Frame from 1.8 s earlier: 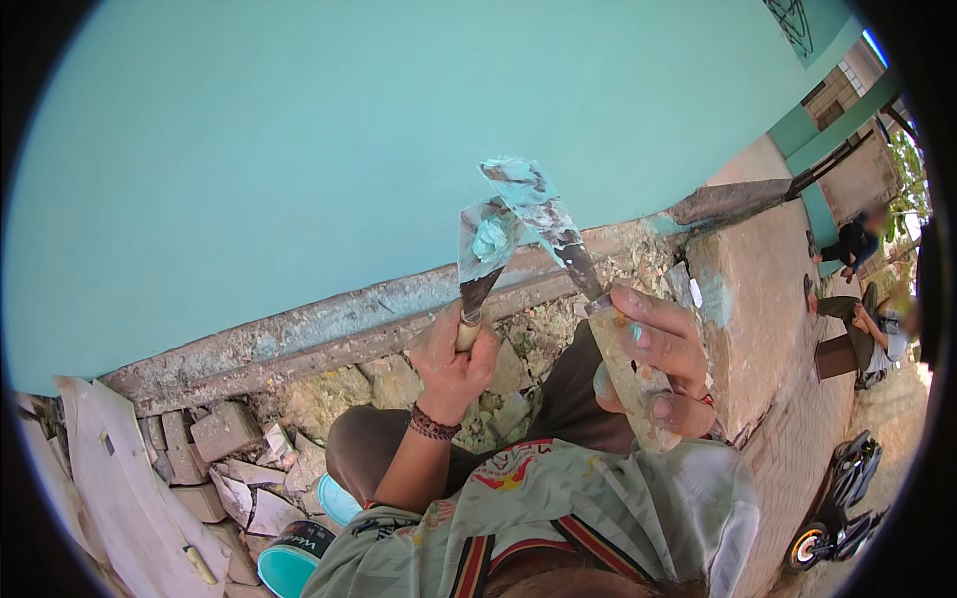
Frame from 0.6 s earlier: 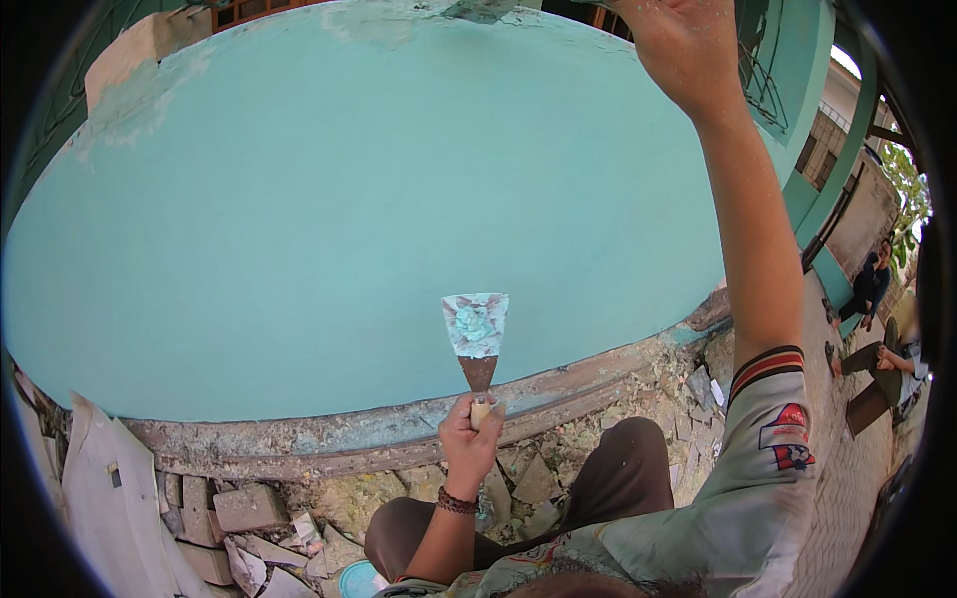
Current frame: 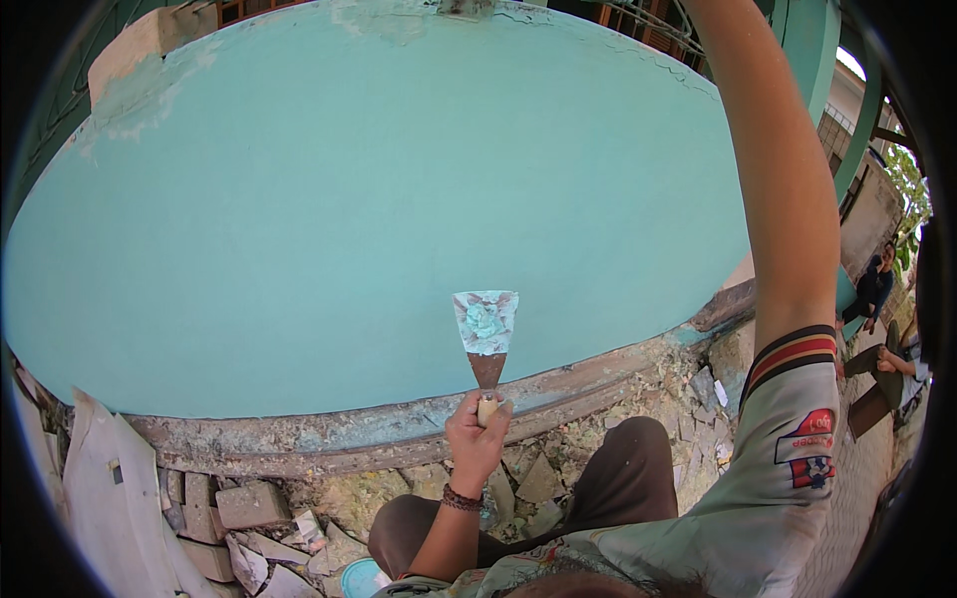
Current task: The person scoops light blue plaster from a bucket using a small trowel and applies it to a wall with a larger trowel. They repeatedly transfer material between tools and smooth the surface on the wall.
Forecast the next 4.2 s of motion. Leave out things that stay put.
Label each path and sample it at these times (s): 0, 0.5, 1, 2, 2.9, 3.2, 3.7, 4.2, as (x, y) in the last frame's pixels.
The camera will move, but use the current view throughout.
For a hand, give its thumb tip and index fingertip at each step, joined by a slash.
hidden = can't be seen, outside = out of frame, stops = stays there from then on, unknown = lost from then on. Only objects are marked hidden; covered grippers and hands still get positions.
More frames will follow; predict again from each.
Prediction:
narrow putty knife with worn yellow handle: (470, 6) (479, 8) (486, 6) (496, 4) (514, 5) (522, 12) (566, 291) (582, 331)
right hand: outside outside outside outside outside outside (602, 370)/(616, 371) (620, 372)/(649, 359)

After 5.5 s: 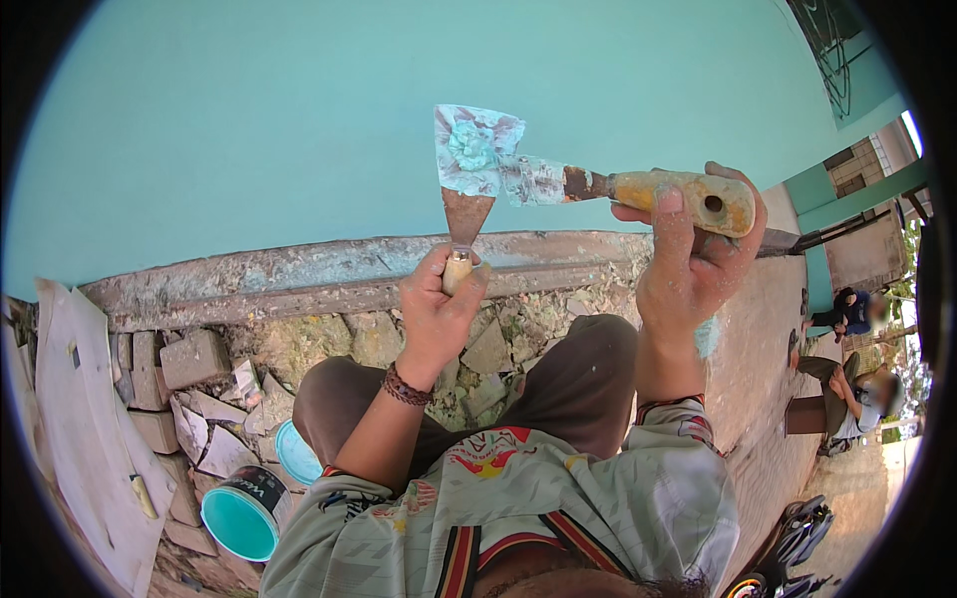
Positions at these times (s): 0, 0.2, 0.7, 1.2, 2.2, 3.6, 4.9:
narrow putty knife with worn yellow handle: (610, 187) (609, 173) (599, 174) (589, 158) (585, 187) hidden hidden
right hand: (674, 191)/(712, 163) (674, 170)/(709, 148) (674, 166)/(701, 146) (653, 143)/(690, 123) (615, 273)/(663, 250) unknown

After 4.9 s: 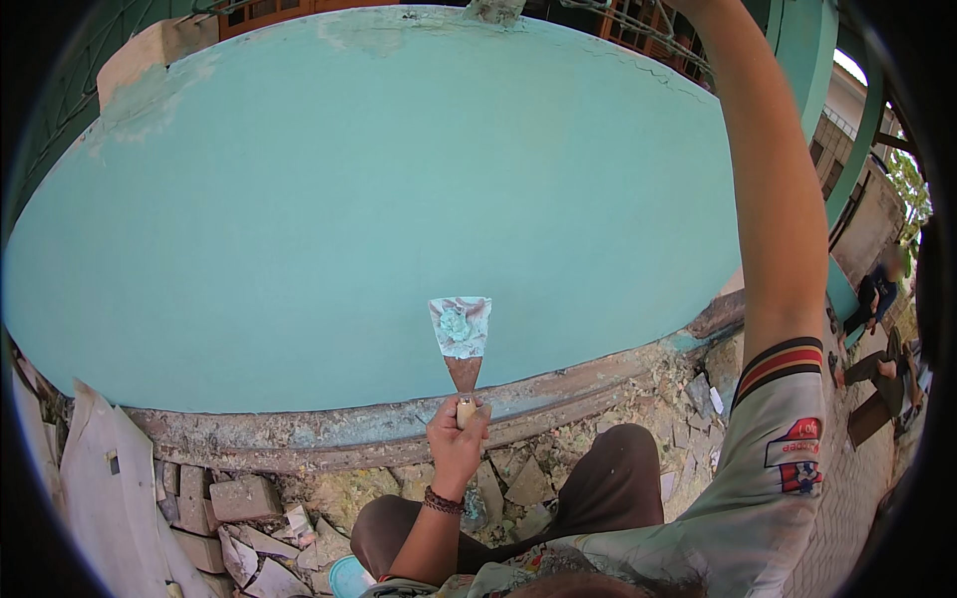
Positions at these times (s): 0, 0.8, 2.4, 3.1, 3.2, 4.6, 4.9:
narrow putty knife with worn yellow handle: (499, 9) (542, 17) (528, 19) (536, 18) (535, 18) (539, 137) (533, 313)
right hand: outside outside outside outside outside (596, 78)/(592, 55) (569, 341)/(596, 300)

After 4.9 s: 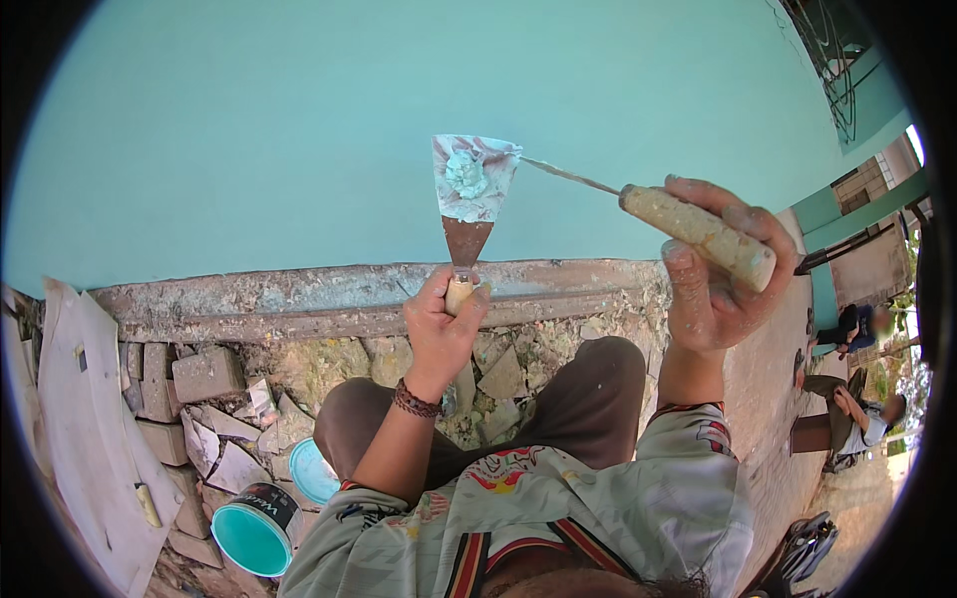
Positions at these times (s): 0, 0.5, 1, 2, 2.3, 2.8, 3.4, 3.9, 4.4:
wide putty knife with pale wooden handle: (468, 224) (474, 222) (476, 220) (469, 223) (482, 227) (517, 250) (526, 269) (539, 256) (547, 257)
narrow putty knife with worn yellow handle: (625, 196) (585, 245) (637, 250) (549, 276) (592, 253) (659, 252) (686, 210) (832, 52) (863, 80)
left hand: (483, 288)/(477, 285) (493, 290)/(487, 285) (491, 292)/(486, 287) (494, 292)/(485, 286) (497, 299)/(490, 292) (508, 323)/(499, 319) (503, 327)/(498, 316) (528, 313)/(523, 311) (537, 312)/(533, 308)
right hand: (664, 251)/(716, 212) (600, 321)/(616, 315) (658, 310)/(674, 298) (554, 345)/(560, 339) (595, 317)/(609, 309) (672, 306)/(683, 303) (709, 268)/(724, 254) unknown

